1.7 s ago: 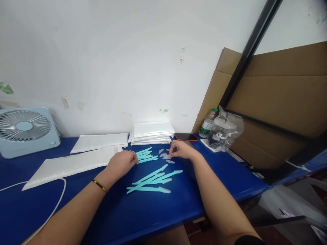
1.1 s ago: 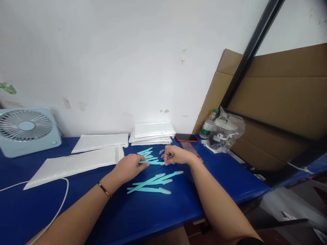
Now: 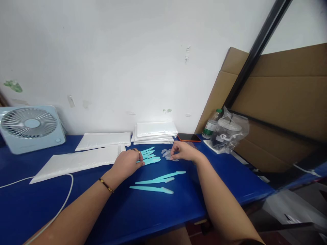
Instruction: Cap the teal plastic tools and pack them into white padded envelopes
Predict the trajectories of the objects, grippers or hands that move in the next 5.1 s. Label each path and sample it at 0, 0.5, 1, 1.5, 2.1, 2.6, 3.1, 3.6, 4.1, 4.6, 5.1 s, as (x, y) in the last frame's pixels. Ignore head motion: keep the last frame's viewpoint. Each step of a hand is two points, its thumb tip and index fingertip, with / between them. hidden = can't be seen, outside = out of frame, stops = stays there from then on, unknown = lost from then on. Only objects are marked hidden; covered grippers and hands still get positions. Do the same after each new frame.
teal plastic tool: (168, 176) (155, 170) (152, 160) hidden hidden hidden hidden hidden hidden hidden hidden
teal plastic tool: (152, 189) (152, 189) (152, 189) (152, 189) (155, 184) (146, 163) (145, 152) (148, 153) (149, 164) (147, 177) (147, 177)
clear plastic cap: hidden hidden hidden hidden (169, 185) (160, 154) (165, 144) (160, 149) (161, 159) (161, 169) (161, 169)
left hand: (144, 162)/(141, 164) (150, 168)/(149, 172) (145, 162)/(143, 164) (153, 177)/(150, 178) (154, 184)/(150, 182) (149, 160)/(145, 165) (144, 151)/(143, 156) (147, 152)/(144, 159) (151, 165)/(148, 170) (145, 163)/(143, 166) (145, 156)/(144, 161)
right hand: (172, 161)/(172, 158) (169, 170)/(168, 167) (168, 160)/(169, 159) (171, 176)/(170, 172) (169, 154)/(169, 155) (165, 155)/(162, 152) (166, 145)/(165, 146) (162, 148)/(161, 149) (162, 154)/(161, 155) (172, 163)/(170, 164) (170, 155)/(170, 156)

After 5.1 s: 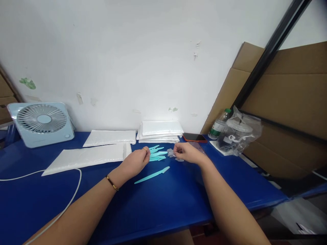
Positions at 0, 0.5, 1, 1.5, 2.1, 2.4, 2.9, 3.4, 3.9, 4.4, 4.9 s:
teal plastic tool: (154, 154) (153, 154) (152, 172) (154, 181) stops
teal plastic tool: hidden hidden hidden (149, 157) (154, 155) (154, 156) (155, 156) (150, 173) stops
teal plastic tool: hidden hidden hidden hidden hidden hidden hidden hidden (149, 155) (151, 151) (154, 150)
clear plastic cap: (174, 152) (168, 151) (165, 168) (169, 180) stops
clear plastic cap: hidden hidden hidden (176, 161) (173, 155) (170, 156) (171, 156) hidden hidden hidden hidden
clear plastic cap: hidden hidden hidden hidden hidden hidden hidden hidden (175, 157) (173, 151) (172, 149)
left hand: (150, 154)/(149, 160) (148, 151)/(146, 157) (151, 163)/(149, 166) (146, 156)/(145, 157) (148, 155)/(146, 157) (148, 155)/(148, 158) (148, 155)/(147, 157) (150, 161)/(149, 159) (146, 155)/(145, 157) (146, 152)/(144, 154) (146, 151)/(143, 153)
right hand: (175, 155)/(175, 156) (171, 152)/(171, 152) (169, 170)/(168, 166) (180, 163)/(179, 161) (174, 157)/(174, 155) (172, 159)/(171, 156) (173, 160)/(173, 157) (177, 156)/(175, 155) (179, 161)/(176, 158) (174, 152)/(175, 151) (175, 151)/(175, 150)

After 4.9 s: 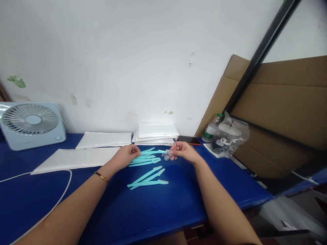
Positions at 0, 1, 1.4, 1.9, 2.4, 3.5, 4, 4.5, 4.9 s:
teal plastic tool: (150, 152) (160, 177) stops
left hand: (142, 153)/(139, 156) (142, 162)/(141, 162) (143, 162)/(141, 163) (143, 164)/(141, 165) (145, 165)/(143, 166) (145, 163)/(143, 165) (145, 164)/(143, 165) (145, 164)/(142, 165) (148, 166)/(145, 167)
right hand: (171, 153)/(171, 152) (169, 159)/(167, 155) (172, 158)/(168, 159) (169, 163)/(166, 162) (165, 165)/(163, 163) (166, 165)/(166, 162) (172, 163)/(169, 162) (172, 162)/(170, 163) (166, 164)/(164, 164)

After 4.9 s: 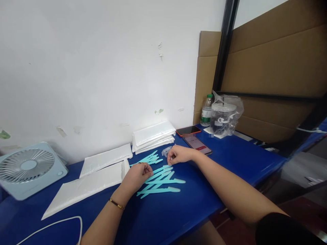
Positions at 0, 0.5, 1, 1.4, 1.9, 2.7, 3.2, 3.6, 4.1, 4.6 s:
teal plastic tool: hidden hidden hidden (147, 162) (147, 163) (151, 161) (152, 167) (152, 167) hidden hidden
teal plastic tool: hidden hidden hidden hidden hidden hidden hidden (149, 161) (150, 161) (153, 166)
left hand: (153, 172)/(151, 174) (148, 168)/(149, 168) (151, 170)/(151, 171) (145, 164)/(145, 161) (145, 164)/(145, 165) (146, 161)/(146, 164) (146, 166)/(146, 164) (144, 162)/(143, 167) (145, 161)/(144, 165) (149, 164)/(150, 167)
right hand: (170, 164)/(169, 164) (170, 158)/(169, 157) (165, 166)/(165, 164) (167, 153)/(165, 152) (166, 155)/(166, 156) (164, 157)/(162, 158) (173, 146)/(170, 147) (168, 156)/(168, 155) (164, 156)/(160, 157) (163, 159)/(159, 159)

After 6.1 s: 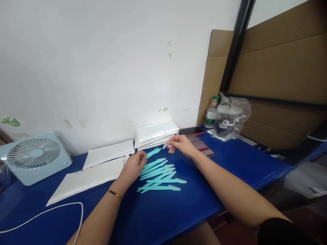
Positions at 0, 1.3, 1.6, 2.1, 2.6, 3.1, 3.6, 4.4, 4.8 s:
teal plastic tool: (151, 154) (155, 162) hidden hidden hidden hidden hidden hidden hidden
teal plastic tool: hidden hidden hidden (148, 153) (148, 153) (147, 154) (155, 156) (156, 157) hidden
left hand: (146, 156)/(147, 160) (152, 162)/(151, 166) (144, 160)/(145, 157) (142, 162)/(143, 163) (144, 159)/(144, 162) (147, 158)/(147, 157) (151, 162)/(153, 157) (149, 161)/(155, 157) (154, 167)/(154, 156)
right hand: (168, 142)/(169, 144) (172, 144)/(170, 143) (179, 148)/(175, 148) (170, 148)/(171, 145) (168, 148)/(170, 146) (168, 148)/(168, 148) (169, 149)/(166, 149) (165, 152)/(162, 153) (164, 161)/(159, 150)

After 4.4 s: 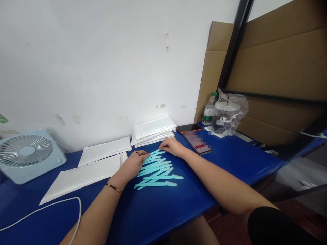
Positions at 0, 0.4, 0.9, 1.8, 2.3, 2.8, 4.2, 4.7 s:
bunch of teal plastic tools: hidden (156, 171) (156, 173) (151, 157) (145, 163) (144, 160) (157, 172) (156, 165)
left hand: (145, 158)/(152, 154) (151, 163)/(150, 153) (152, 179)/(155, 172) (150, 163)/(151, 159) (144, 152)/(147, 145) (149, 160)/(141, 141) (154, 178)/(151, 175) (126, 178)/(118, 155)
right hand: (162, 148)/(159, 150) (160, 157)/(156, 147) (167, 178)/(159, 169) (155, 138)/(150, 139) (115, 154)/(119, 155) (145, 156)/(136, 150) (164, 177)/(161, 172) (163, 177)/(167, 170)

